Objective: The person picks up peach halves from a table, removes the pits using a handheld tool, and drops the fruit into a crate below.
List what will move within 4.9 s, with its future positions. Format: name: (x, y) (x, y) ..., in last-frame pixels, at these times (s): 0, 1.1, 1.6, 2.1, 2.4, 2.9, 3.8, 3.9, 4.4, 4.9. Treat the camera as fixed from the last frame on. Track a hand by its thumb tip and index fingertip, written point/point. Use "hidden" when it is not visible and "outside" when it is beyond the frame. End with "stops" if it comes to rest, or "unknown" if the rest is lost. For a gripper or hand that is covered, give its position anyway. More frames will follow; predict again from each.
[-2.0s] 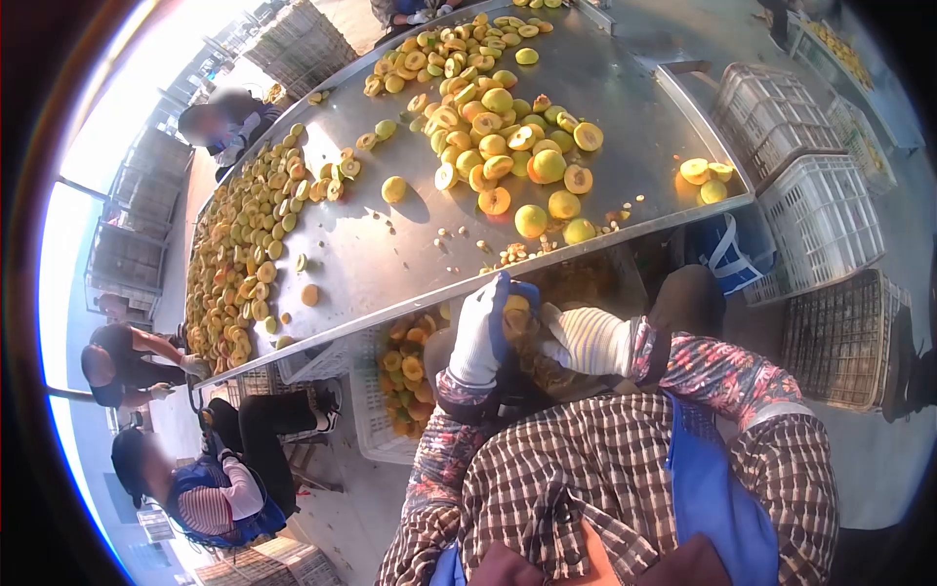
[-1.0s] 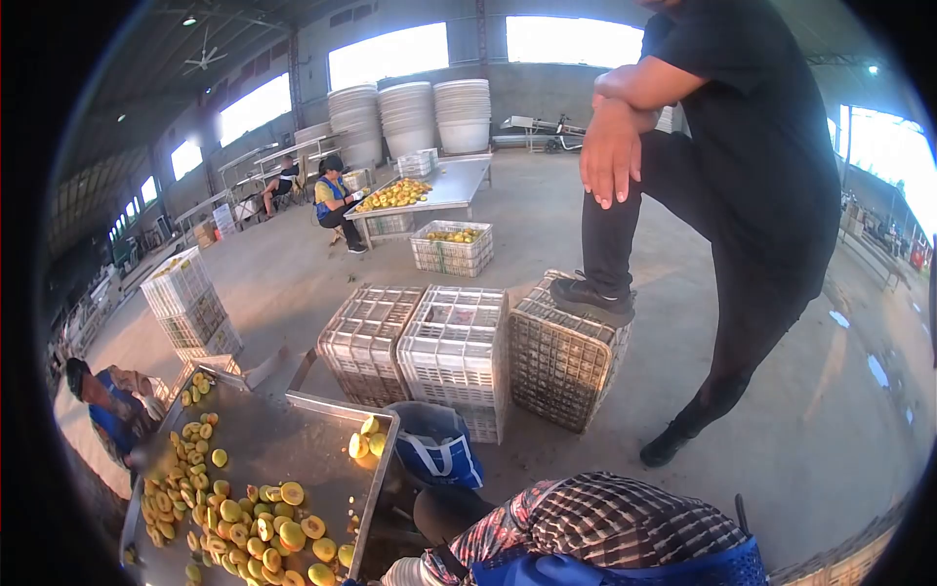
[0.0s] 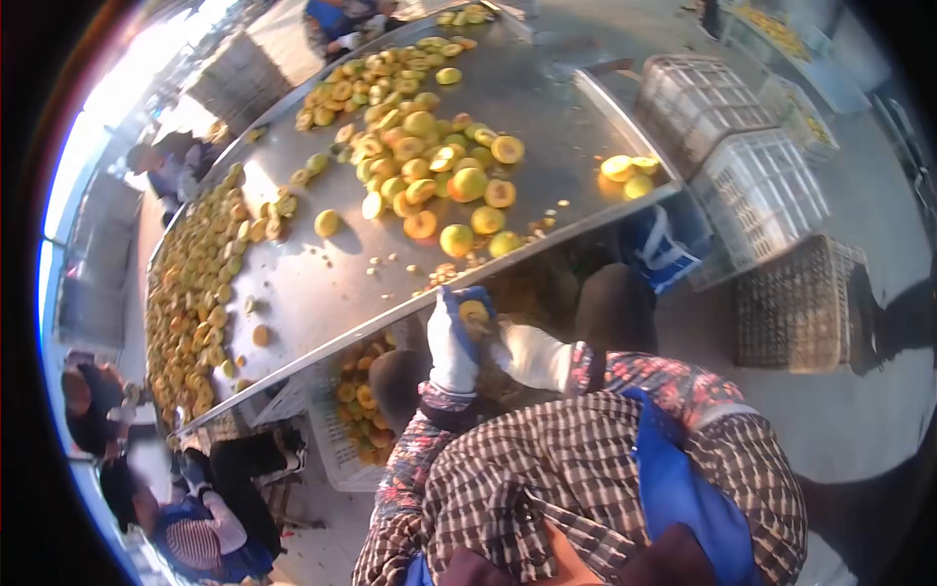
metal pitting tool: (492, 334) (482, 337) (479, 334) (477, 336) (488, 323) (489, 327) (479, 299) (479, 303) (515, 276) (530, 256)
left hand: (441, 292)/(478, 298) (428, 299)/(466, 303) (436, 294)/(469, 304) (442, 292)/(477, 306) (458, 277)/(489, 294) (462, 277)/(486, 292) (445, 288)/(471, 281) (437, 283)/(468, 279) (350, 304)/(335, 292) (456, 233)/(449, 219)
right hand: (487, 348)/(488, 330) (478, 352)/(485, 339) (484, 351)/(491, 334) (477, 353)/(474, 339) (488, 333)/(490, 353) (490, 340)/(487, 348) (475, 319)/(480, 302) (477, 318)/(480, 298) (508, 306)/(518, 286) (523, 285)/(526, 272)

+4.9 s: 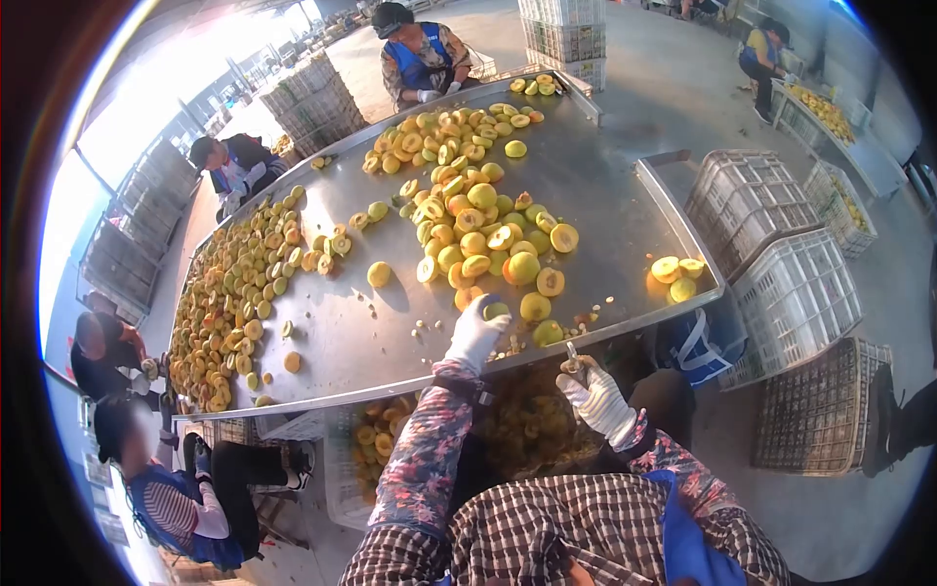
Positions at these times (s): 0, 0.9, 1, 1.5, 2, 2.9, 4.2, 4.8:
metal pitting tool: (571, 353) (513, 394) (514, 395) hidden hidden (524, 398) (511, 402) (505, 400)
yellow-green peach half: (496, 312) (493, 379) (493, 382) (534, 386) (523, 388) (503, 392) (495, 391) (491, 389)
left hand: (504, 316)/(499, 300) (477, 360)/(494, 348) (501, 375)/(501, 357) (534, 369)/(543, 378) (554, 375)/(558, 367) (478, 355)/(497, 366) (459, 365)/(489, 365) (462, 354)/(493, 361)
right hand: (559, 380)/(564, 368) (511, 406)/(524, 388) (514, 406)/(528, 387) (567, 404)/(576, 395) (534, 408)/(535, 390) (535, 400)/(535, 389) (508, 422)/(511, 411) (501, 417)/(493, 400)

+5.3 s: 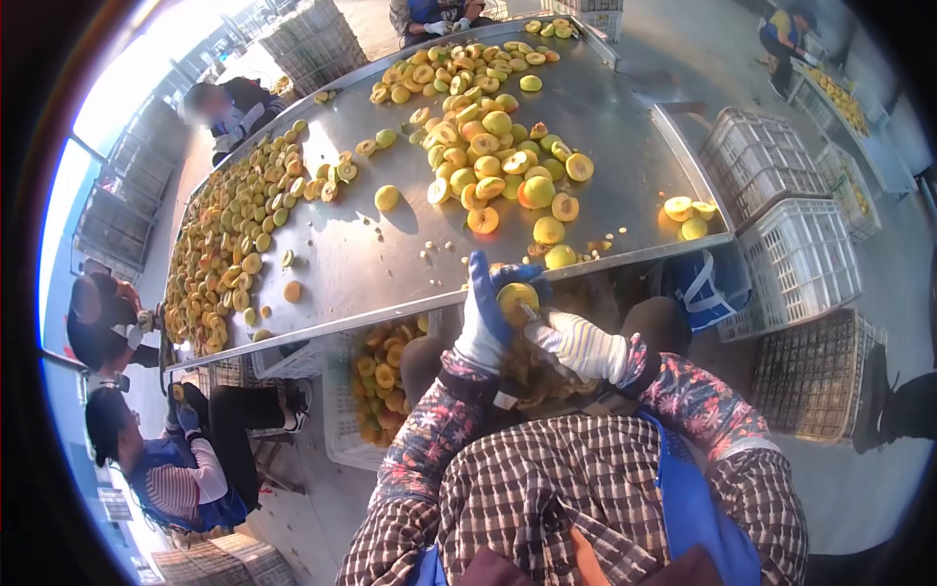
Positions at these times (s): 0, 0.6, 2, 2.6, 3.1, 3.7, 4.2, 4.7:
metal pitting tool: (529, 312) (527, 326) (527, 328) (534, 340) (532, 344) (532, 335) (528, 330) (549, 336)
yellow-green peach half: (517, 303) (520, 314) (515, 324) (530, 326) (530, 326) (530, 323) (525, 315) hidden
left hand: (485, 257)/(527, 276) (498, 267)/(532, 295) (504, 279)/(531, 295) (531, 293)/(543, 307) (529, 283)/(544, 313) (538, 306)/(544, 282) (513, 273)/(531, 291) (389, 295)/(389, 294)
right hand: (528, 332)/(524, 336) (514, 332)/(517, 337) (524, 345)/(531, 332) (526, 356)/(528, 345) (526, 360)/(531, 343) (526, 346)/(535, 362) (524, 344)/(529, 360) (556, 357)/(559, 323)

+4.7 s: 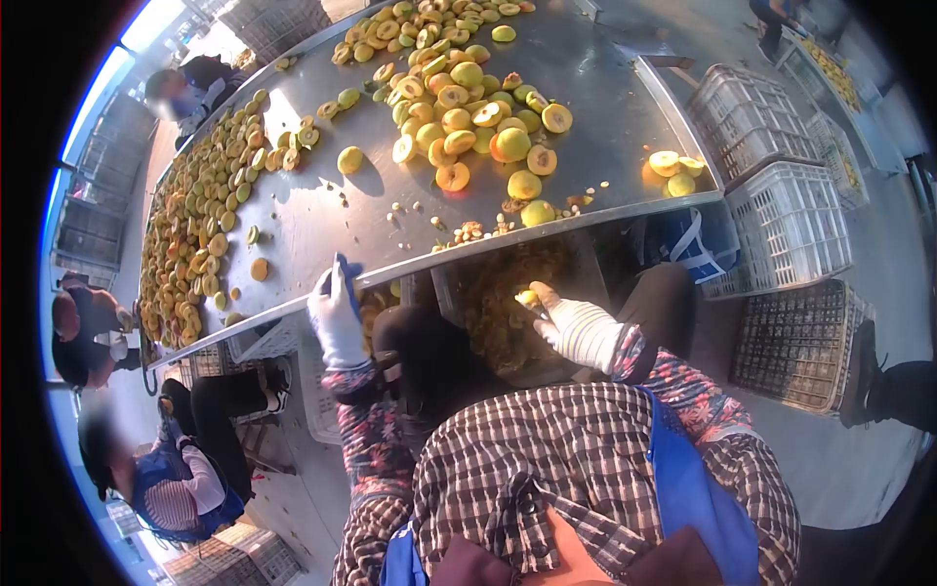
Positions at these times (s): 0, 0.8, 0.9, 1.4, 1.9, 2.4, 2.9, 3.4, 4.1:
metal pitting tool: (529, 300) (545, 289) (545, 283) (503, 260) (494, 274) (490, 288) (492, 280) (503, 275) (532, 277)
yellow-orange peach half: (524, 185) (518, 174) (498, 176) (484, 255) (470, 265) (478, 270) (490, 262) (494, 260) hidden
left hand: (352, 267)/(353, 266) (529, 175)/(514, 165) (498, 162)/(504, 157) (453, 227)/(485, 215) (441, 242)/(479, 235) (447, 234)/(487, 249) (451, 215)/(505, 243) (464, 217)/(503, 235) (428, 186)/(414, 194)
right hand: (537, 324)/(539, 286) (557, 304)/(554, 279) (555, 300)/(556, 275) (512, 285)/(520, 267) (492, 292)/(505, 273) (487, 305)/(494, 285) (493, 287)/(481, 293) (525, 275)/(520, 312) (539, 292)/(548, 285)

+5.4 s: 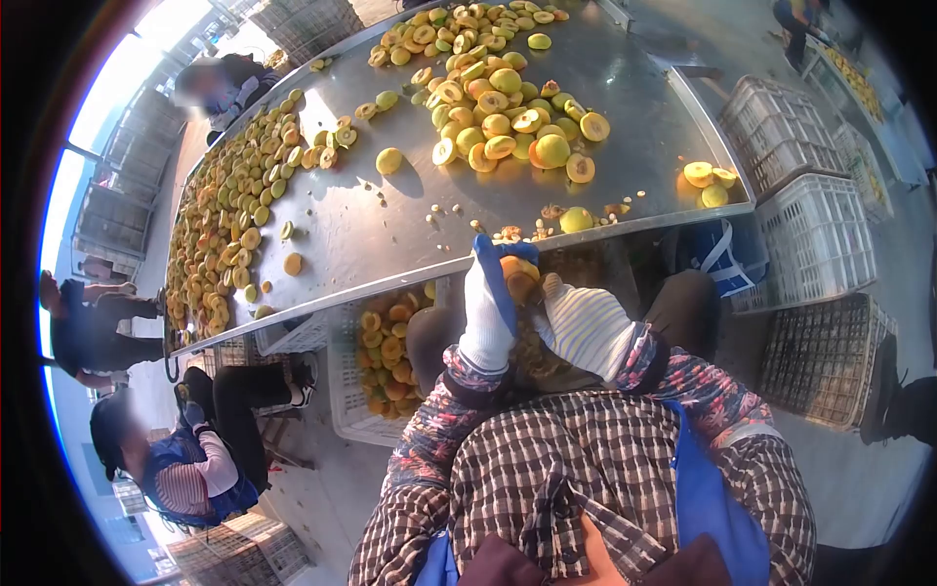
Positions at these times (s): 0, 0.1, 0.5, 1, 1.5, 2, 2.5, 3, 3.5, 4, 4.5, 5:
metal pitting tool: (534, 296) (535, 294) (531, 285) (548, 299) (577, 289) (600, 252) (548, 267) (545, 295) (541, 297) (534, 297) (552, 301) (565, 332)
yellow peach half: (580, 167) (580, 167) (580, 167) (580, 167) (580, 167) (559, 188) (536, 261) (530, 279) (525, 281) (530, 284) (549, 284) hidden
large yellow peach half: (552, 149) (552, 149) (552, 149) (552, 149) (552, 149) (551, 160) (539, 202) stops
left hand: (480, 244)/(525, 250) (480, 242)/(526, 252) (485, 242)/(531, 254) (484, 254)/(501, 261) (543, 168)/(535, 153) (575, 182)/(570, 175) (540, 257)/(529, 232) (498, 240)/(531, 248) (508, 249)/(534, 249) (504, 232)/(537, 255) (545, 239)/(565, 270) (432, 257)/(422, 267)
right hand: (534, 312)/(549, 291) (530, 313)/(542, 298) (535, 293)/(528, 327) (565, 318)/(564, 327) (587, 305)/(590, 296) (598, 274)/(594, 274) (554, 290)/(570, 273) (540, 311)/(557, 292) (535, 312)/(543, 285) (544, 296)/(541, 332) (561, 297)/(562, 330) (574, 342)/(586, 332)

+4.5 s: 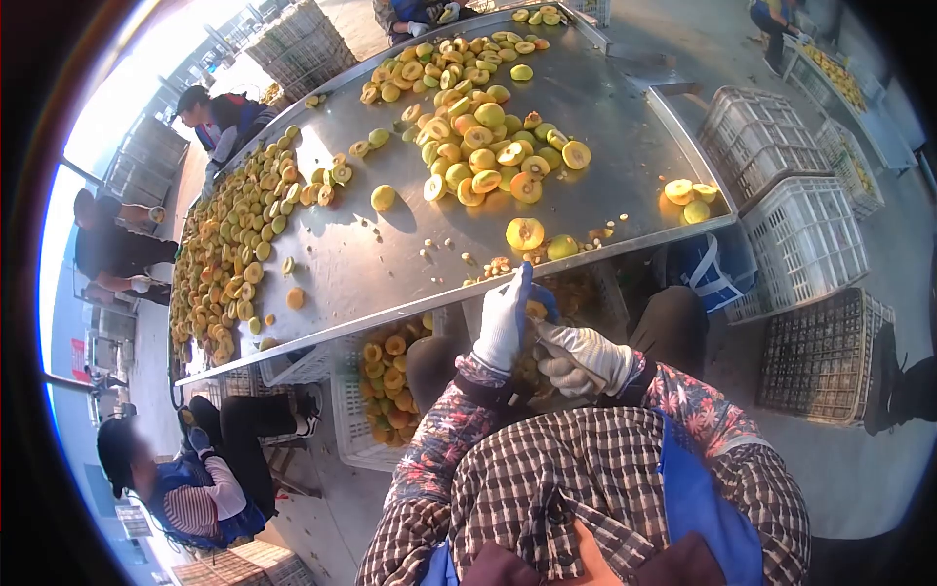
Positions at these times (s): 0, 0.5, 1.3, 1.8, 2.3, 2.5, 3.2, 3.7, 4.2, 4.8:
metal pitting tool: (536, 327) (555, 355) (562, 288) (535, 310) (539, 319) (539, 320) (543, 328) (528, 318) (535, 314) (570, 307)
large yellow peach half: (526, 233) (526, 233) (517, 249) (519, 295) (528, 301) (529, 302) (535, 311) (529, 306) (535, 301) hidden
left hand: (526, 269)/(548, 297) (425, 290)/(416, 300) (514, 235)/(521, 226) (527, 303)/(518, 270) (524, 289)/(527, 277) (535, 300)/(532, 281) (541, 304)/(540, 290) (515, 285)/(527, 284) (512, 269)/(536, 275) (490, 301)/(474, 285)
right hand: (544, 322)/(547, 353) (563, 364)/(576, 354) (561, 311)/(564, 305) (534, 322)/(555, 309) (533, 333)/(546, 314) (533, 337)/(540, 318) (541, 340)/(549, 323) (531, 331)/(532, 357) (546, 318)/(546, 355) (575, 319)/(584, 315)

